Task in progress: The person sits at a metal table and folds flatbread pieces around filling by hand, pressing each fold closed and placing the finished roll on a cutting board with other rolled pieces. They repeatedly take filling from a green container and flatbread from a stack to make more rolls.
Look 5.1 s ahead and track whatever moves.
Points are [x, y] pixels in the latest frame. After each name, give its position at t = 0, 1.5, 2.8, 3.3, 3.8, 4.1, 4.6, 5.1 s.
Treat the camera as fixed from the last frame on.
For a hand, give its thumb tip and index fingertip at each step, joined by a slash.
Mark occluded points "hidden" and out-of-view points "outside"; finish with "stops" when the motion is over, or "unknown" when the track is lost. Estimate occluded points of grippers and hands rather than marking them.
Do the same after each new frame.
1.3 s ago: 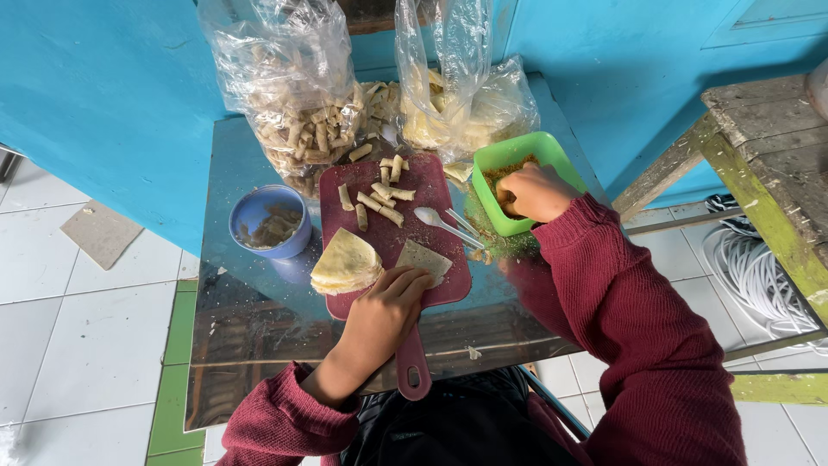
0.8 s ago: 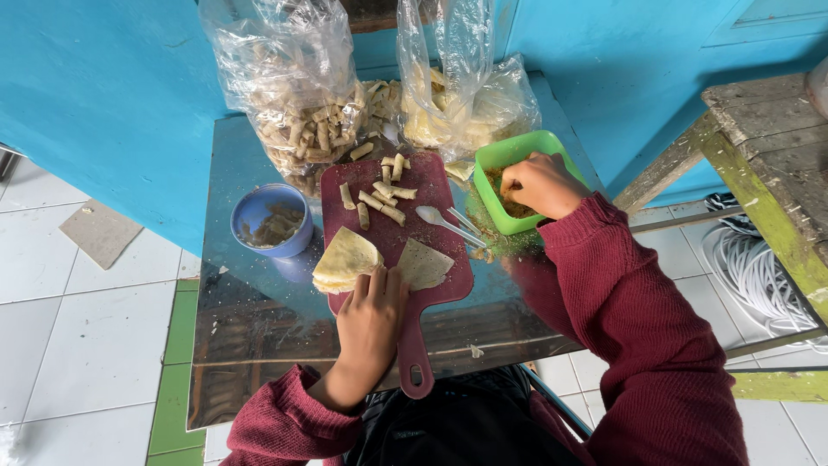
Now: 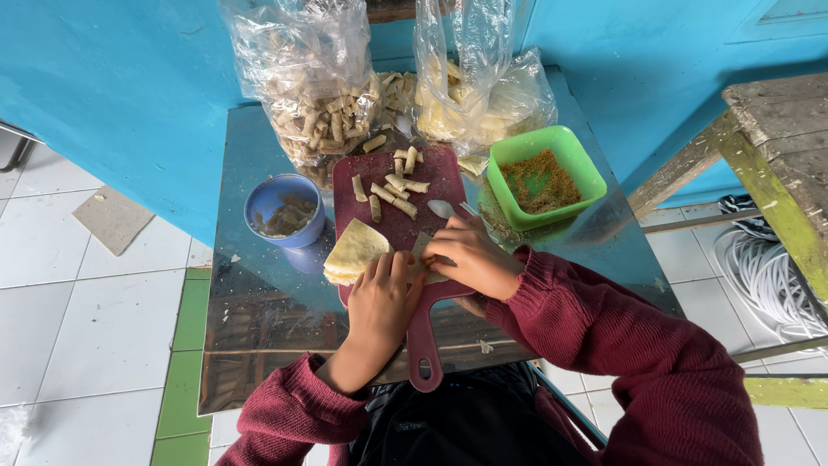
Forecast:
left hand: [423, 273]/[408, 262] [431, 273]/[422, 258] [430, 281]/[416, 269] [430, 281]/[425, 266] [425, 262]/[420, 261] [422, 267]/[422, 257] stops
right hand: [431, 269]/[427, 261] [447, 258]/[451, 247] [440, 267]/[439, 262] [444, 276]/[441, 266] [437, 264]/[436, 255] [440, 262]/[439, 256] [438, 263]/[437, 254] [434, 260]/[437, 250]

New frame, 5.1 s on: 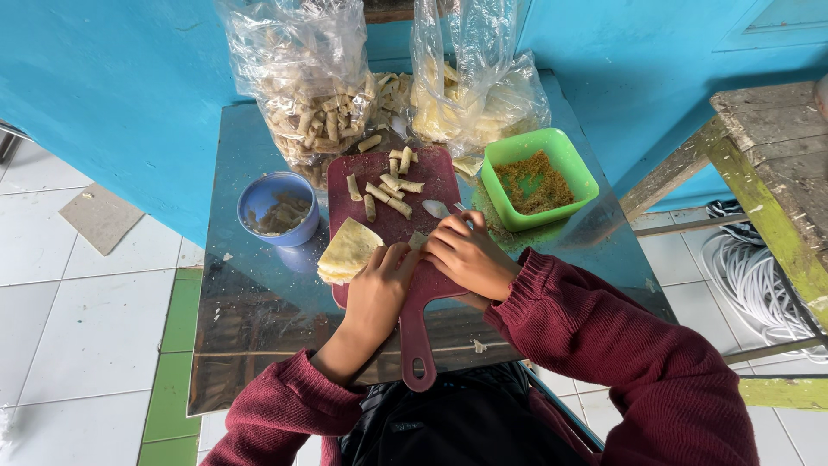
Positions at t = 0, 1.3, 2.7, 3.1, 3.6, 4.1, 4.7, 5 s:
blue plastic cup: [278, 210] [278, 210] [278, 210] [278, 210] [278, 210] [278, 210] [298, 203] [352, 195]
white plastic spoon: [441, 212] [441, 212] [441, 212] [441, 212] [441, 216] [441, 219] [418, 223] [397, 235]
thin flatbread piece: [418, 242] [408, 231] [381, 206] stops
thin flatbread piece: hidden [367, 242] [359, 235] [340, 231] [374, 246] [425, 267] stops
left hand: [407, 271]/[415, 252] [368, 248]/[369, 225] [354, 245]/[342, 232] [326, 231]/[313, 218] [380, 230]/[368, 211] [354, 224]/[317, 182] [337, 224]/[258, 176] [378, 232]/[326, 186]
right hand: [428, 261]/[431, 251] [428, 243]/[415, 223] [393, 274]/[363, 259] [394, 267]/[370, 247] [442, 220]/[426, 207] [455, 221]/[460, 215] [438, 221]/[436, 216] [421, 238]/[400, 232]

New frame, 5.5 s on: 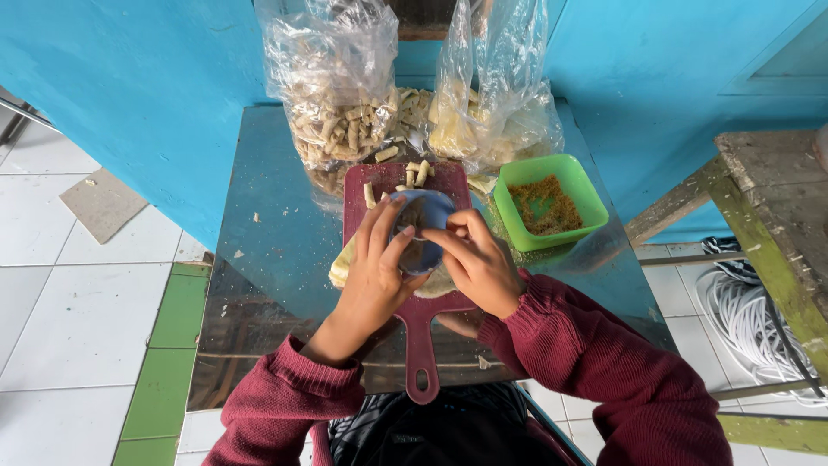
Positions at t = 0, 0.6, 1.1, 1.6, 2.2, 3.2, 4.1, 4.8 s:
blue plastic cup: [420, 230] [416, 219] [413, 224] [414, 226] [310, 199] [304, 212] stops
white plastic spoon: [437, 233] [439, 247] [441, 258] [437, 262] [461, 246] [457, 251] [451, 214] [454, 228]
left hand: [428, 268]/[408, 224] [423, 273]/[428, 250] [419, 277]/[422, 248] [420, 275]/[427, 244] [351, 223]/[258, 182] [424, 305]/[433, 291] [431, 305]/[432, 291] [421, 297]/[426, 289]
right hand: [447, 248]/[426, 232] [442, 259]/[426, 251] [437, 268]/[427, 259] [443, 269]/[433, 266] [474, 258]/[451, 255] [473, 264]/[450, 253] [468, 246]/[446, 220] [522, 218]/[507, 212]

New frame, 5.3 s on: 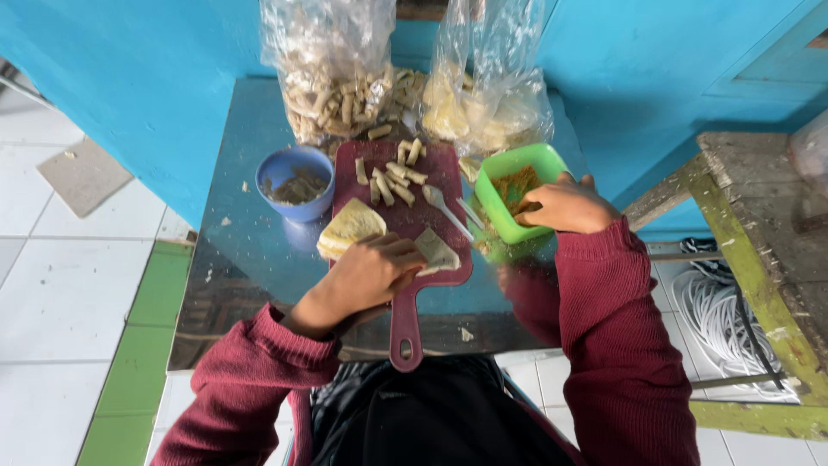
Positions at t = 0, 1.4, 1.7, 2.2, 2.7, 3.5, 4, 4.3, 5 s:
left hand: [412, 274]/[419, 265] [416, 269]/[394, 255] [418, 271]/[394, 255] [422, 273]/[396, 258] [425, 271]/[402, 247] [422, 264]/[417, 255] [431, 274]/[427, 260] [428, 272]/[418, 245] [420, 270]/[417, 262]
right hand: [523, 222]/[524, 208] [497, 190]/[497, 187] [425, 263]/[426, 255] [432, 267]/[425, 257] [435, 262]/[432, 259] [450, 257]/[460, 244] [439, 261]/[443, 253] [440, 264]/[435, 255] [436, 276]/[437, 267]

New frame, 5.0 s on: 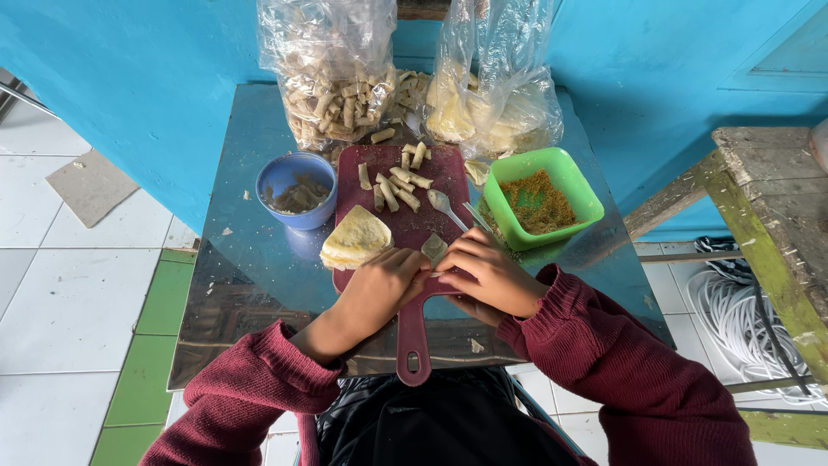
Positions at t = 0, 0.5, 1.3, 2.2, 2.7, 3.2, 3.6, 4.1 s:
thin flatbread piece: [433, 252] [435, 251] [435, 246] [431, 243] [431, 242] [431, 236] [430, 233] [427, 239]
left hand: [426, 276]/[423, 267] [421, 282]/[429, 267] [428, 265]/[423, 253] [412, 271]/[421, 254] [424, 260]/[422, 251] [414, 262]/[422, 247] [415, 260]/[420, 237] [421, 244]/[418, 220]
right hand: [443, 281]/[444, 272] [451, 280]/[446, 273] [445, 275]/[440, 262] [442, 268]/[440, 257] [444, 267]/[439, 258] [439, 266]/[438, 248] [434, 279]/[437, 245] [440, 252]/[428, 226]

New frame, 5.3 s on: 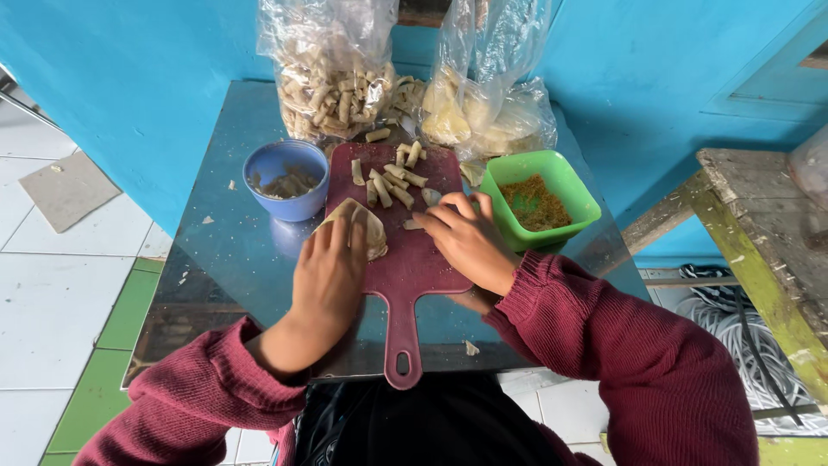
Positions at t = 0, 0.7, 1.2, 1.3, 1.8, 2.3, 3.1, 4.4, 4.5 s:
thin flatbread piece: [414, 224] [407, 209] [402, 198] stops
thin flatbread piece: [361, 227] [364, 229] [344, 204] [335, 193] [372, 221] [399, 236] [408, 220] [429, 260] [428, 260]
thin flatbread piece: hidden hidden hidden hidden hidden hidden [365, 212] [356, 227] [356, 227]
left hand: [353, 253]/[357, 214] [361, 238]/[351, 237] [331, 199]/[321, 198] [319, 190]/[308, 188] [354, 201]/[362, 197] [395, 244]/[403, 236] [344, 200]/[348, 200] [406, 290]/[417, 273] [390, 288]/[412, 270]
right hand: [436, 237]/[418, 215] [395, 211]/[387, 205] [391, 259]/[353, 241] [388, 259]/[353, 241] [421, 223]/[417, 209] [410, 246]/[409, 235] [429, 227]/[436, 227] [523, 177]/[522, 171] [522, 180]/[519, 172]

